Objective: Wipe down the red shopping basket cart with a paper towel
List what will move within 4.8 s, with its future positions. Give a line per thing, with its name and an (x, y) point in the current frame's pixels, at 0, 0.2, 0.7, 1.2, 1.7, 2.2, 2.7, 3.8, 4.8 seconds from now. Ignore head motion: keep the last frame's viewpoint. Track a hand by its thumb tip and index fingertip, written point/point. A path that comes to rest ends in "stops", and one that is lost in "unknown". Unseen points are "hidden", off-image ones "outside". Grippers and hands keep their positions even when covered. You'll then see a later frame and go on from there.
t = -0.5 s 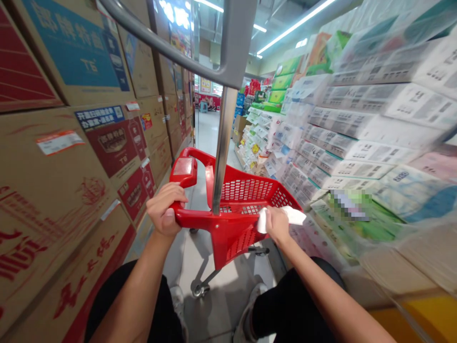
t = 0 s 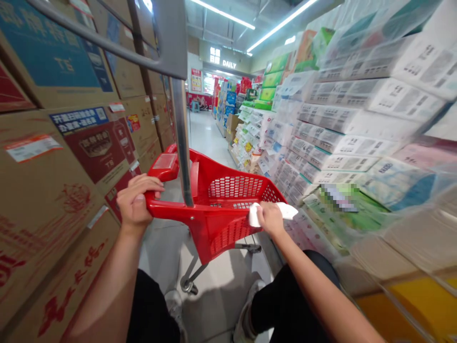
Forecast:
red shopping basket cart: (218, 205) (216, 201) (210, 194) (207, 196) (209, 200) (207, 190) (200, 197) (198, 188) (197, 188)
white paper towel: (268, 212) (266, 210) (245, 219) (229, 212) (251, 219) (224, 206) (250, 202) (226, 202) (217, 203)
left hand: (145, 194)/(161, 193) (164, 196)/(160, 178) (201, 194)/(195, 197) (200, 206)/(200, 207) (198, 205)/(191, 204) (202, 201)/(198, 201) (198, 201)/(191, 200) (199, 198)/(196, 198) (194, 199)/(191, 200)
right hand: (256, 207)/(257, 212) (256, 205)/(254, 207) (245, 214)/(249, 217) (205, 204)/(208, 208) (246, 215)/(250, 219) (208, 202)/(212, 204) (249, 198)/(249, 203) (214, 193)/(216, 199) (204, 198)/(205, 201)

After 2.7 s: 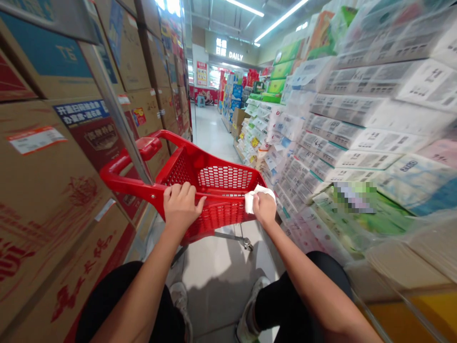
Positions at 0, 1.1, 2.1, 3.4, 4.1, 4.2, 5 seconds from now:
red shopping basket cart: (205, 193) (203, 184) (202, 184) (203, 191) (197, 186) (197, 185) (196, 192)
white paper towel: (257, 199) (232, 198) (223, 200) (254, 200) (231, 204) (232, 205) (235, 210)
left hand: (203, 197)/(196, 196) (205, 195)/(201, 194) (199, 195)/(196, 196) (205, 196)/(198, 191) (217, 202)/(217, 195) (217, 202)/(218, 193) (214, 206)/(212, 182)
right hand: (256, 195)/(256, 200) (220, 190)/(222, 195) (209, 195)/(211, 198) (249, 195)/(247, 194) (266, 202)/(263, 194) (271, 201)/(267, 194) (269, 201)/(275, 179)

